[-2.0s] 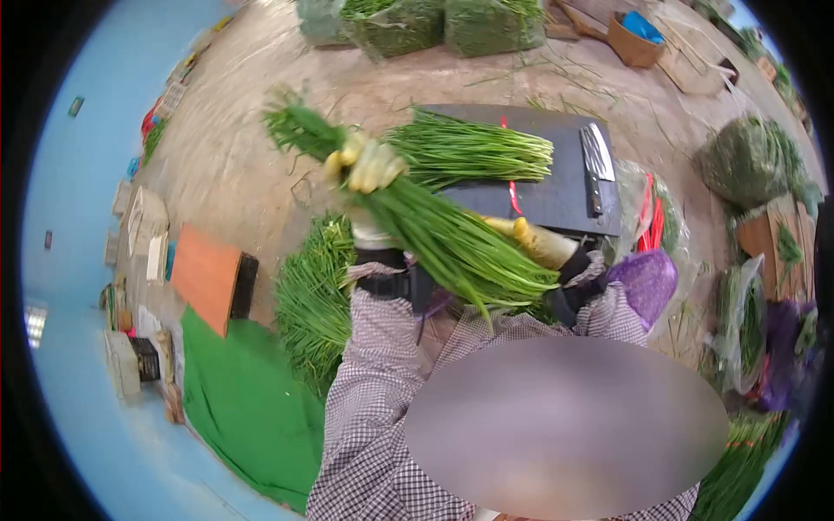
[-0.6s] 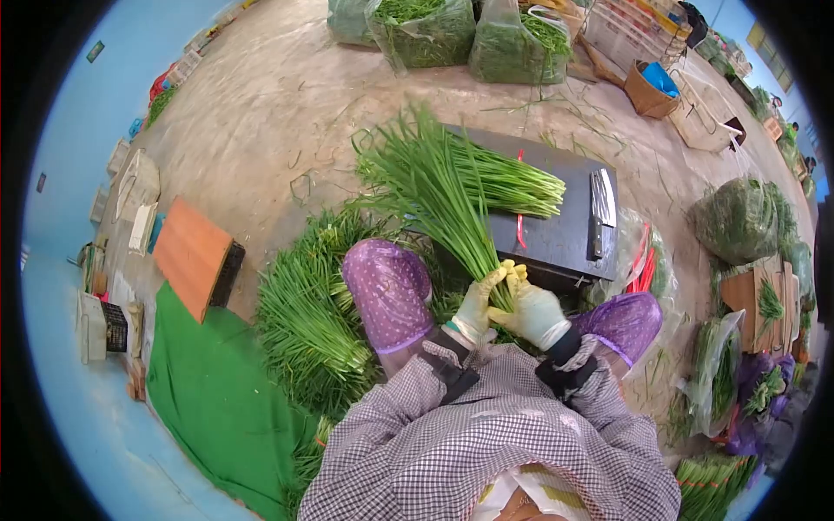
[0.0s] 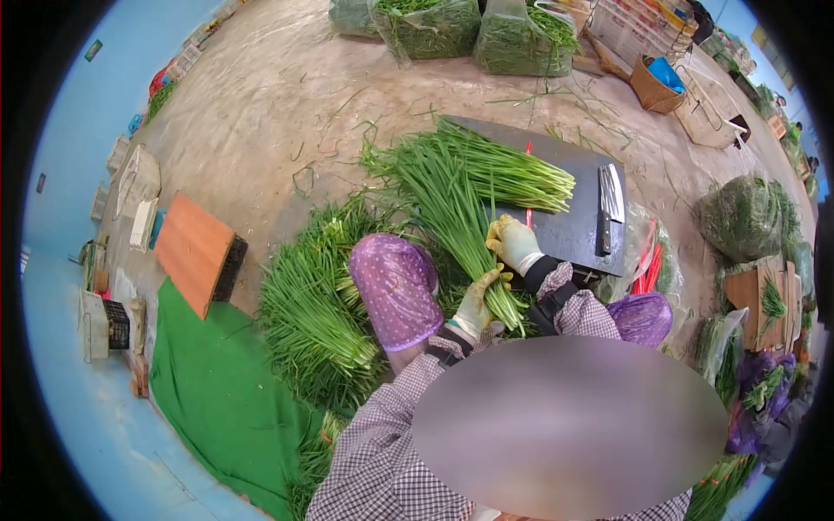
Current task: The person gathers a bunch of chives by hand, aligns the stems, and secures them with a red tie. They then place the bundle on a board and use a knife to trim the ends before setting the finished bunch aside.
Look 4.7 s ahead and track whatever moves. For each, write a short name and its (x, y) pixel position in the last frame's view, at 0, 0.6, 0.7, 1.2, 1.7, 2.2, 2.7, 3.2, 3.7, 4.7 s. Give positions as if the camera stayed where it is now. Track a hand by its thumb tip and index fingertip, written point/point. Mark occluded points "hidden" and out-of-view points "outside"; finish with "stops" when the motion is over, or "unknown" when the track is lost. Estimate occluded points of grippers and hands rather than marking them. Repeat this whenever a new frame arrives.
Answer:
bunch of green chives: (453, 221) (453, 223) (454, 226) (450, 223) (425, 194) (423, 214) (412, 180) (415, 202) (576, 140) (461, 168)
left hand: (492, 273)/(501, 270) (465, 261)/(499, 257) (472, 263)/(499, 257) (483, 265)/(491, 249) (485, 244)/(480, 226) (461, 233)/(465, 219) (476, 228)/(476, 208) (452, 214)/(455, 201) (564, 234)/(560, 211) (512, 166)/(500, 140)
right hand: (488, 241)/(492, 235) (546, 289)/(544, 283) (540, 300)/(541, 291) (546, 283)/(536, 281) (517, 304)/(512, 310) (700, 294)/(688, 286) (521, 264)/(522, 256) (543, 296)/(540, 292) (554, 214)/(571, 168) (545, 209)/(557, 157)

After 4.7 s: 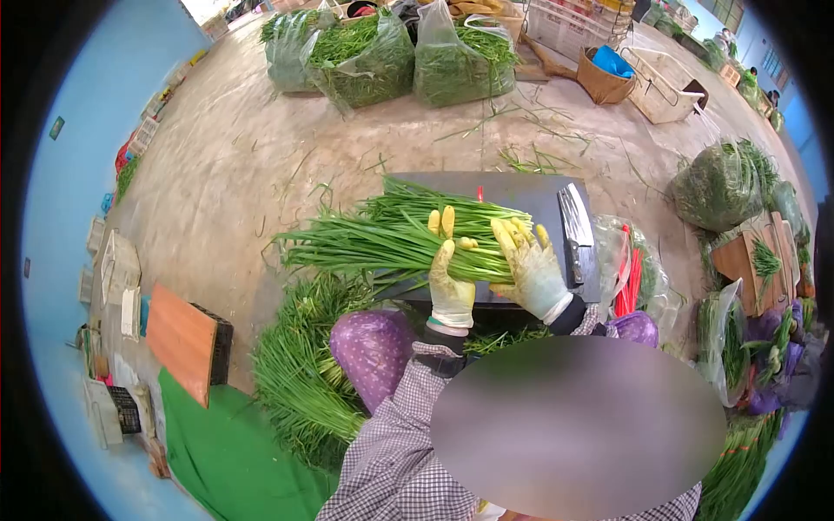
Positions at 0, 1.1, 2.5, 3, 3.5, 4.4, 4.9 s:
bunch of green chives: (404, 247) (426, 230) stops
bunch of green chives: (308, 397) (308, 397) (308, 397) (313, 392) (298, 387) (367, 249) (578, 263)
left hand: (451, 246)/(436, 214) (497, 247)/(481, 199) (300, 415)/(300, 410) (316, 420)/(334, 414) (319, 416)/(327, 407) (445, 343)/(440, 322) (519, 341)/(514, 311)
right hand: (497, 274)/(498, 222) (515, 211)/(515, 185) (357, 254)/(349, 239) (342, 425)/(356, 396) (347, 417)/(344, 403) (472, 361)/(555, 265) (615, 285)/(585, 247)

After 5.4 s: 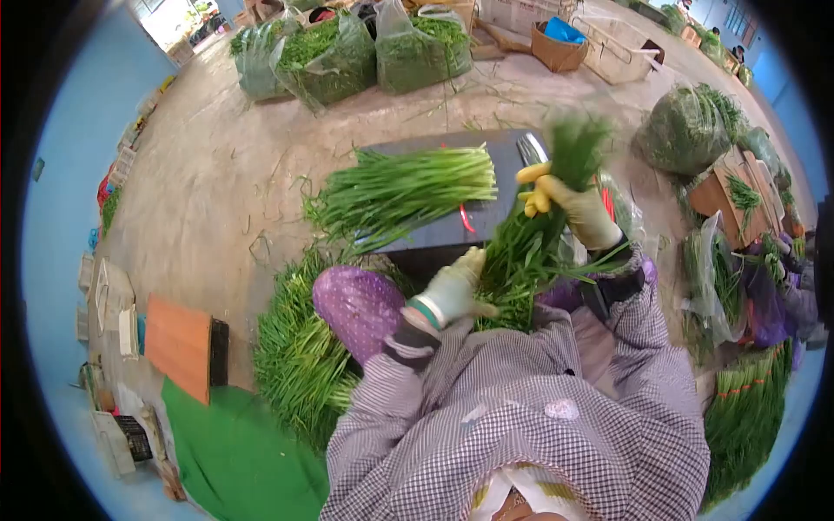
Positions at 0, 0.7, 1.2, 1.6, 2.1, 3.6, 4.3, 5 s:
bunch of green chives: (537, 228) (512, 210) (389, 252) (366, 249) (365, 236) (357, 246) (352, 247) (369, 241)
left hand: (491, 303)/(476, 250) (526, 260)/(517, 232) (316, 219)/(326, 219) (293, 233)/(305, 230) (309, 217)/(322, 215) (299, 245)/(309, 239) (282, 258)/(289, 252) (300, 256)/(308, 245)
right hand: (547, 177)/(531, 177) (504, 215)/(475, 188) (507, 271)/(460, 278) (526, 274)/(508, 269) (461, 237)/(452, 242) (492, 229)/(478, 232) (547, 221)/(548, 236) (430, 244)/(429, 248)

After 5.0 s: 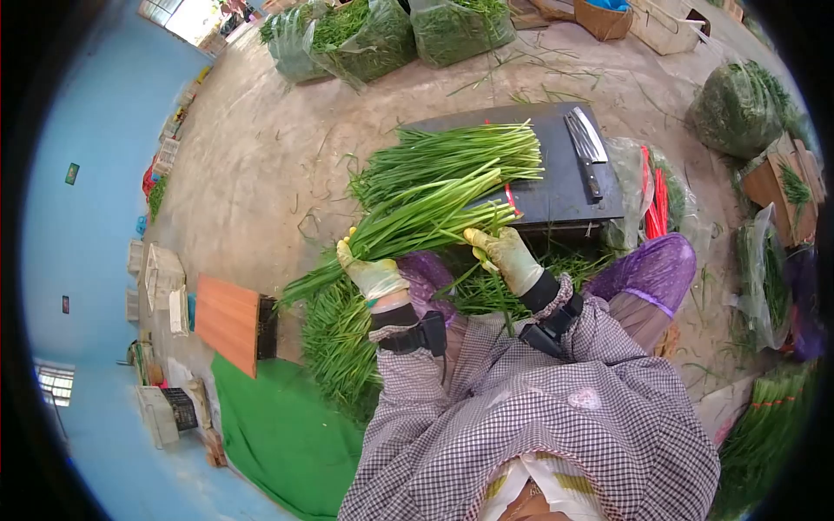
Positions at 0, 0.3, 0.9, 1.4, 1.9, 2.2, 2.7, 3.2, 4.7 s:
bunch of green chives: (407, 227) (408, 223) (391, 220) (389, 229) (390, 218) (395, 219) (396, 219) (376, 223) (394, 227)
left hand: (337, 243)/(345, 232) (341, 239)/(351, 224) (322, 250)/(332, 231) (318, 257)/(326, 239) (317, 250)/(326, 232) (324, 248)/(335, 230) (319, 246)/(330, 228) (307, 257)/(316, 239) (324, 246)/(334, 229)
right hand: (467, 232)/(467, 236) (483, 229)/(484, 231) (472, 213)/(464, 205) (564, 202)/(549, 208) (480, 255)/(478, 230) (486, 212)/(474, 216) (492, 206)/(490, 203) (596, 190)/(588, 190) (476, 250)/(475, 249)

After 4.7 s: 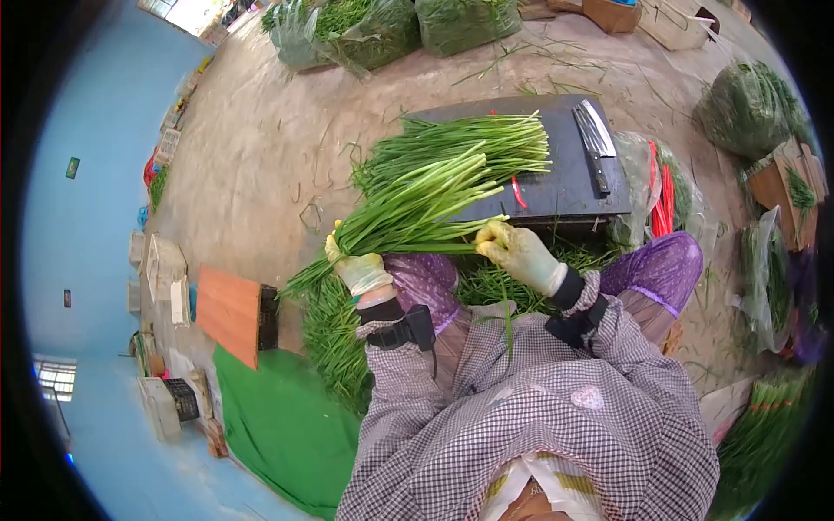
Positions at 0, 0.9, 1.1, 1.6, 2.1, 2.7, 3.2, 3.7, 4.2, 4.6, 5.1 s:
bunch of green chives: (397, 219) (388, 227) (396, 230) (396, 229) (367, 231) (382, 232) (391, 240) (372, 254) (382, 246) (382, 242) (388, 251)
left hand: (326, 238)/(336, 221) (328, 238)/(317, 223) (326, 231)/(329, 217) (320, 229)/(328, 218) (300, 239)/(307, 227) (325, 235)/(333, 221) (315, 249)/(324, 238) (295, 263)/(308, 269) (306, 248)/(319, 257) (310, 243)/(322, 252) (317, 248)/(328, 257)
right hand: (482, 244)/(481, 243) (504, 213)/(498, 202) (492, 233)/(480, 207) (483, 235)/(483, 211) (550, 251)/(546, 234) (458, 283)/(460, 278) (484, 261)/(478, 271) (537, 257)/(529, 263) (496, 246)/(489, 243) (481, 258)/(477, 250) (483, 261)/(472, 255)

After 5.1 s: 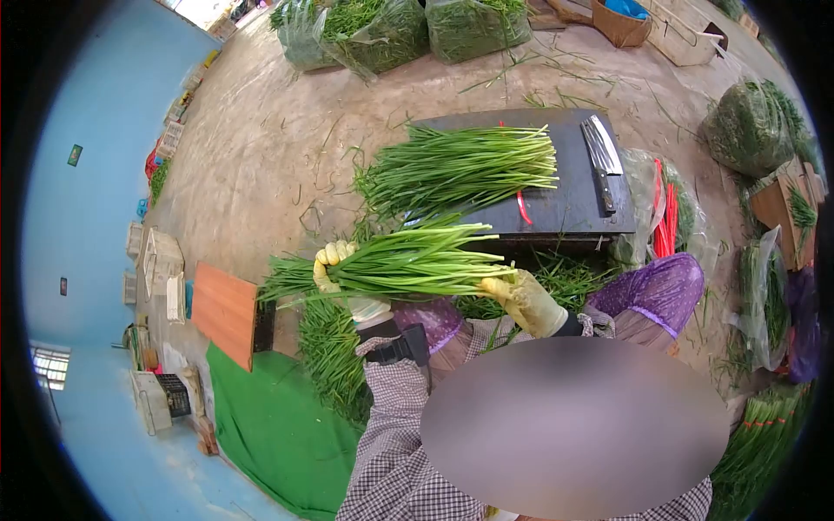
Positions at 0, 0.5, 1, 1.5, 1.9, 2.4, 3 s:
bunch of green chives: (391, 266) (385, 265) (392, 272) (403, 272) (380, 283) (398, 294) (390, 287)
left hand: (319, 260)/(329, 269) (301, 263)/(315, 269) (307, 265)/(319, 271) (323, 252)/(334, 262) (300, 271)/(310, 279) (317, 262)/(329, 269) (309, 268)/(319, 272)
right hand: (488, 281)/(477, 274) (523, 286)/(515, 263) (508, 281)/(503, 287) (498, 261)/(482, 256) (554, 283)/(550, 285) (490, 264)/(480, 265) (489, 287)/(477, 283)

